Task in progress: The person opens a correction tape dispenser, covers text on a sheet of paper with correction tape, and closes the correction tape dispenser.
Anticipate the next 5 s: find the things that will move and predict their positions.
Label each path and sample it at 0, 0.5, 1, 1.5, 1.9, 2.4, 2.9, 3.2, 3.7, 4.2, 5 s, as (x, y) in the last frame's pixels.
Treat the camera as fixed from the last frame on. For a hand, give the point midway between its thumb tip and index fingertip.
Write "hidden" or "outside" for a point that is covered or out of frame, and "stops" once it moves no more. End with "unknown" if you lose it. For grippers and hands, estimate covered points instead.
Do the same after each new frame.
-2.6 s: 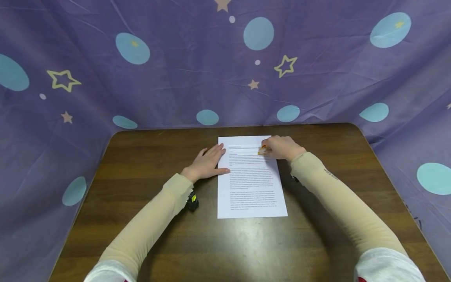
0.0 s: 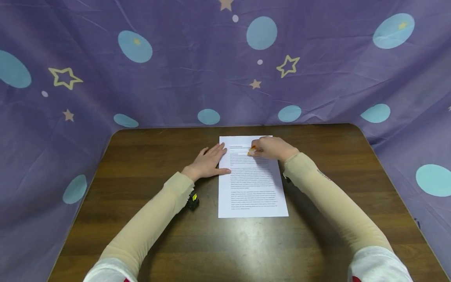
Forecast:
orange correction tape dispenser: (252, 151) (243, 152) (239, 153) (237, 154) (237, 154) (239, 154) (244, 154) (247, 153) (253, 154) (258, 154) (269, 153)
right hand: (248, 155) (240, 155) (235, 156) (233, 157) (235, 156) (237, 156) (241, 156) (246, 156) (250, 156) (257, 156) (266, 156)

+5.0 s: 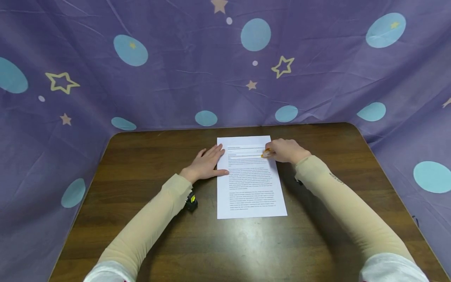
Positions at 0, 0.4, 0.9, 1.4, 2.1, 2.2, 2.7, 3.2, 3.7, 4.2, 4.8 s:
orange correction tape dispenser: (266, 154) (270, 154) (271, 154) (270, 155) (245, 156) (243, 156) (235, 158) (231, 158) (232, 158) (234, 158) (241, 157)
right hand: (263, 156) (267, 156) (268, 156) (266, 158) (242, 159) (239, 159) (232, 161) (228, 161) (229, 161) (233, 161) (239, 161)

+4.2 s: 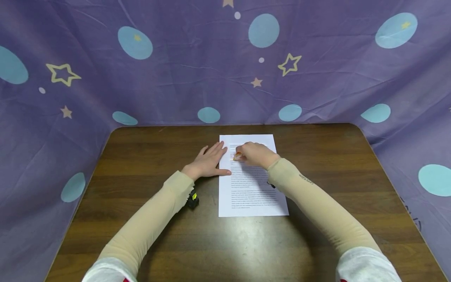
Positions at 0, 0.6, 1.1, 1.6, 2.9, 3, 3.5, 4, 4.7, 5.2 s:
orange correction tape dispenser: (237, 157) (244, 156) (249, 156) (254, 156) (274, 155) (274, 156) (276, 156) (274, 157) (256, 158) (251, 159)
right hand: (236, 159) (242, 159) (247, 160) (251, 160) (270, 158) (272, 158) (274, 159) (272, 159) (252, 161) (248, 163)

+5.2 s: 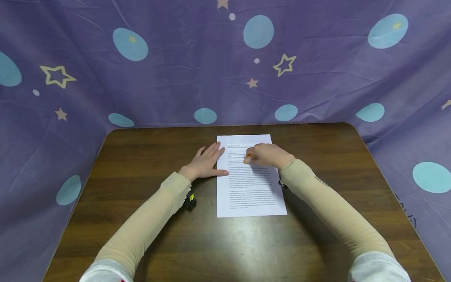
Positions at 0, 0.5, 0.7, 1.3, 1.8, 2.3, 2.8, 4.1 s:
orange correction tape dispenser: (248, 159) (248, 159) (250, 159) (257, 159) (265, 159) (271, 159) (272, 160) (236, 159)
right hand: (245, 163) (245, 163) (247, 163) (255, 163) (262, 162) (268, 161) (270, 162) (233, 163)

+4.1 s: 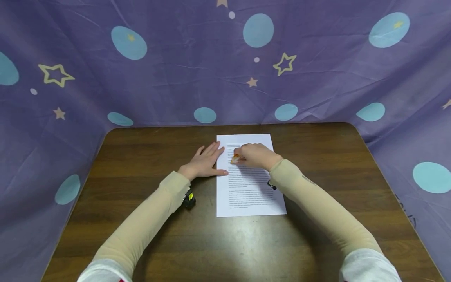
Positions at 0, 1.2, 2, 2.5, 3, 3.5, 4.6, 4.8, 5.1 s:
orange correction tape dispenser: (235, 159) (234, 160) (233, 162) (232, 164) (233, 164) (238, 164) (253, 163) (255, 163) (259, 163)
right hand: (232, 162) (231, 163) (232, 164) (230, 166) (231, 167) (236, 166) (251, 165) (254, 165) (259, 165)

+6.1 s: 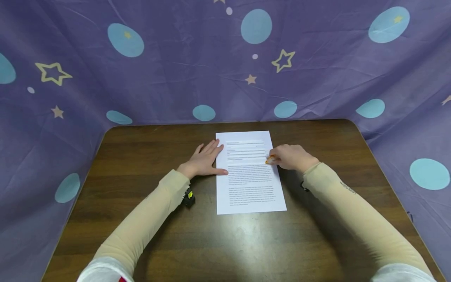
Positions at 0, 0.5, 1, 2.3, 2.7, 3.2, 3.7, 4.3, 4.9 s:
orange correction tape dispenser: (271, 160) (273, 160) (273, 161) (244, 162) (245, 163) (253, 163) (260, 162) (268, 162) (273, 161)
right hand: (268, 163) (272, 162) (272, 162) (241, 167) (244, 165) (252, 165) (260, 164) (267, 164) (271, 164)

